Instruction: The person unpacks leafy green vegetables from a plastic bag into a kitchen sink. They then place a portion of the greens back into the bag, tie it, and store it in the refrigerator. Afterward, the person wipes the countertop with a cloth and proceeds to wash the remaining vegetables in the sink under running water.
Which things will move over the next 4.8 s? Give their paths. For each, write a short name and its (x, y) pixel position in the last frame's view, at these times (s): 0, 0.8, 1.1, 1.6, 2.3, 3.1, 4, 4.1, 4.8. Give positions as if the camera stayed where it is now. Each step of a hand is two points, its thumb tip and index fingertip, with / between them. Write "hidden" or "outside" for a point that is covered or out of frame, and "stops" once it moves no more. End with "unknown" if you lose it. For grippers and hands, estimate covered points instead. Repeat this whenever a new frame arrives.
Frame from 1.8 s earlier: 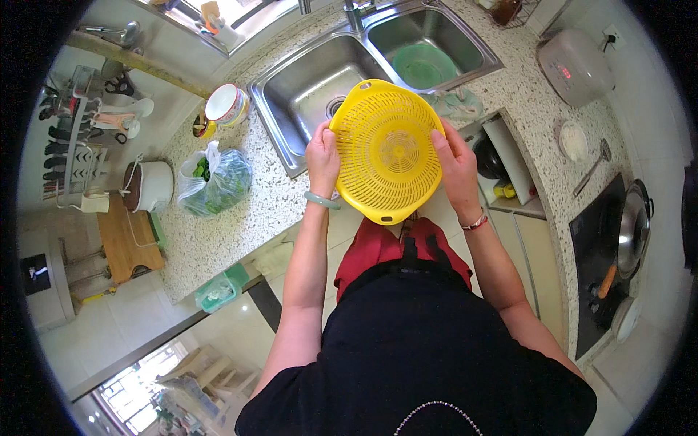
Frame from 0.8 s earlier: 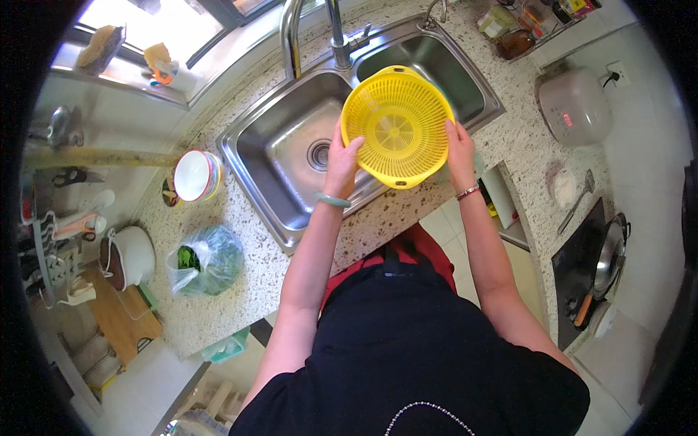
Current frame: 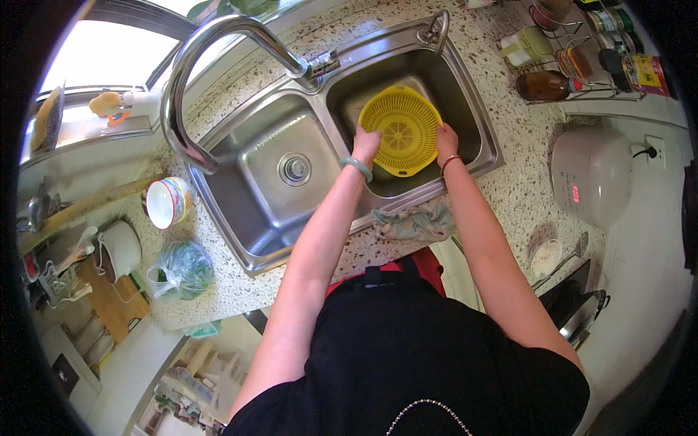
yellow plastic colander: (400, 131) (388, 139) stops
clear plastic bag of greens: (180, 270) (180, 270) (180, 270) (177, 272) (204, 262) (222, 265) (227, 261) (226, 261) (230, 255)
left hand: (379, 131)/(372, 121) (348, 148)/(346, 137) (230, 215)/(227, 202) (169, 286)/(166, 284) (173, 288)/(176, 281) (183, 289)/(192, 274) (238, 291)/(211, 271) (240, 293)/(211, 271) (231, 268)/(218, 253)
right hand: (437, 125)/(435, 122) (401, 116)/(393, 110) (247, 212)/(246, 206) (174, 276)/(179, 256) (201, 236)/(205, 235) (202, 286)/(195, 284) (246, 261)/(214, 244) (244, 261)/(212, 243) (240, 274)/(218, 251)

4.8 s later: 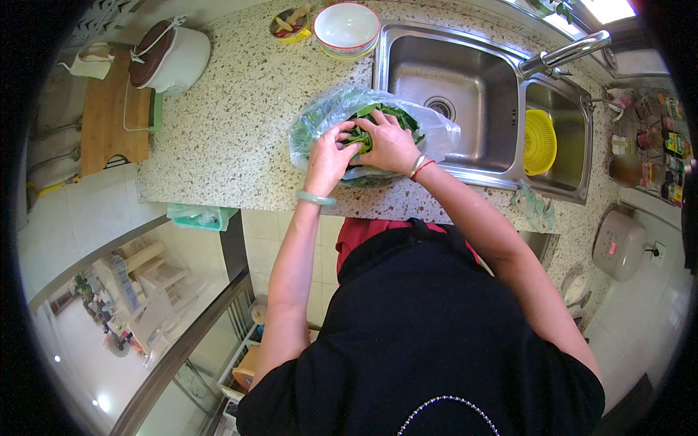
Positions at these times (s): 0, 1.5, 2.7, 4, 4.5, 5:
large bunch of leafy greens: (373, 131) (373, 123) (417, 110) (449, 102) stops
left hand: (358, 147)/(350, 123) (364, 136)/(364, 116) (358, 103)/(377, 104) (456, 120)/(440, 95) (376, 125)/(388, 129) (337, 134)/(324, 96)
right hand: (361, 161)/(354, 121) (357, 160)/(368, 109) (439, 101)/(428, 90) (469, 110)/(451, 112) (482, 92)/(473, 87) (396, 150)/(380, 129)

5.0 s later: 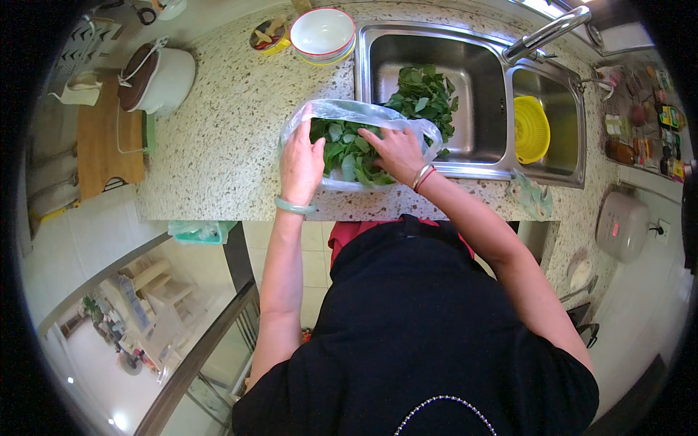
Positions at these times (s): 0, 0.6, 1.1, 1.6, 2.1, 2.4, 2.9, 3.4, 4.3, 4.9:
clear plastic bag of greens: (351, 145) (345, 134) (353, 132) (334, 133) (334, 133) (334, 133) (356, 131) (347, 153) (399, 174) (386, 145)
small bunch of leafy greens: hidden (343, 128) (358, 124) (385, 91) (457, 91) (444, 102) hidden hidden hidden hidden
left hand: (322, 140)/(306, 104) (308, 137)/(302, 119) (327, 131)/(325, 111) (335, 84)/(356, 79) (430, 76)/(432, 71) (429, 84)/(427, 74) (326, 105)/(320, 84) (278, 148)/(278, 147) (398, 173)/(367, 134) (301, 133)/(329, 115)
right hand: (384, 151)/(366, 131) (364, 142)/(368, 117) (375, 133)/(376, 115) (414, 84)/(406, 75) (470, 93)/(468, 91) (453, 107)/(464, 103) (408, 119)/(423, 102) (393, 108)/(372, 102) (371, 153)/(377, 133) (493, 82)/(487, 62)

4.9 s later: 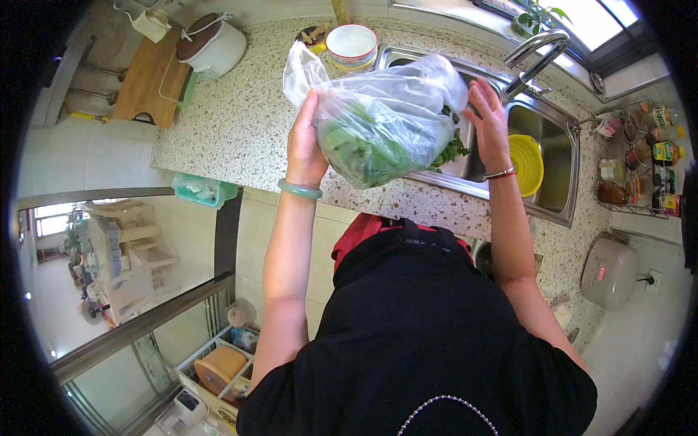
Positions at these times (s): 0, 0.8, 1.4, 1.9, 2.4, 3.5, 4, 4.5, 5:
clear plastic bag of greens: (376, 129) (407, 136) (380, 140) (332, 128) (310, 135) (310, 136) (305, 137) stops
left hand: (311, 94)/(335, 89) (370, 71)/(387, 69) (338, 71)/(354, 73) (295, 93)/(299, 89) (260, 127)/(270, 115) (265, 131)/(274, 129) (262, 129)/(271, 126) (251, 125)/(247, 118) (288, 138)/(284, 137)
right hand: (472, 89)/(475, 79) (422, 115)/(409, 117) (406, 132)/(395, 130) (364, 136)/(365, 123) (313, 116)/(303, 110) (328, 147)/(329, 129) (298, 146)/(301, 137) (313, 141)/(317, 139) (313, 137)/(315, 137)

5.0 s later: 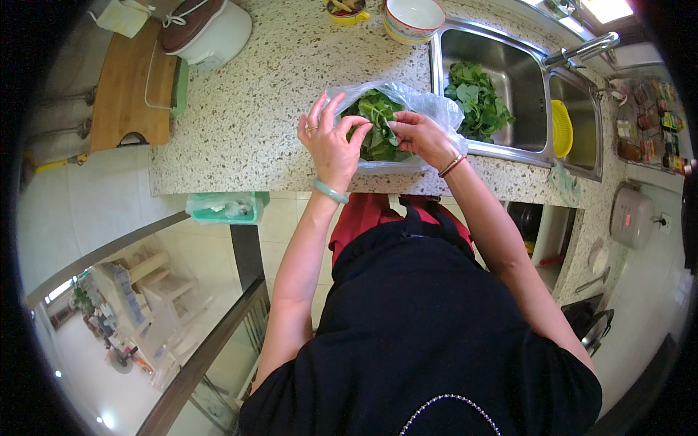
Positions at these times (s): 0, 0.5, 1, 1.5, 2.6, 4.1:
few picked green leaves: (373, 116) (355, 112) (358, 111) (350, 104) (341, 124) (465, 128)
left hand: (369, 127)/(364, 126) (352, 120)/(348, 120) (348, 109)/(346, 107) (329, 98)/(326, 92) (325, 103)/(334, 101) (423, 99)/(433, 99)
right hand: (391, 122)/(388, 121) (390, 126)/(387, 121) (374, 124)/(375, 108) (375, 128)/(383, 117) (397, 114)/(395, 108) (474, 91)/(469, 94)

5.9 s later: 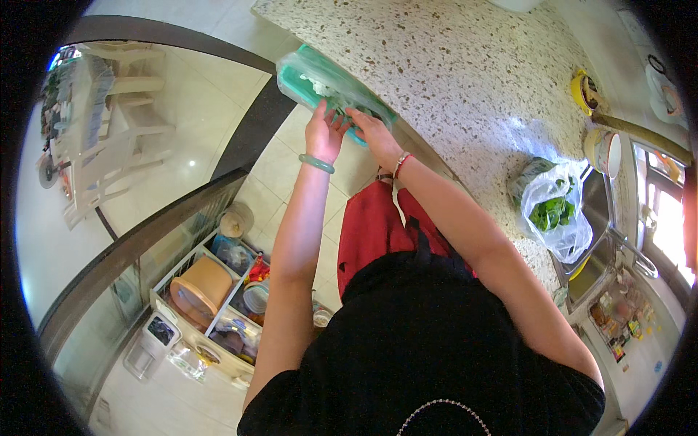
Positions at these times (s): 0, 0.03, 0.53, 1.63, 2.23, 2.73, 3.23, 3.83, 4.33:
clear plastic bag of greens: (551, 207) (551, 207) (551, 207) (551, 207) (554, 213) (584, 261) (562, 257) (552, 243) (557, 242)
few picked green leaves: (339, 111) (339, 110) (342, 106) (415, 152) stops
left hand: (323, 102)/(327, 99) (323, 102)/(327, 100) (324, 101)/(333, 98) (551, 193)/(545, 164) (528, 184)/(529, 168) (600, 245)/(602, 237) (561, 248)/(581, 233) (578, 226)/(583, 221) (585, 227)/(574, 227)
right hand: (357, 111)/(346, 111) (355, 110)/(345, 111) (358, 108)/(351, 108) (595, 267)/(593, 239) (579, 245)/(579, 246) (602, 260)/(607, 256) (583, 253)/(591, 252) (582, 231)/(578, 224) (578, 246)/(575, 240)

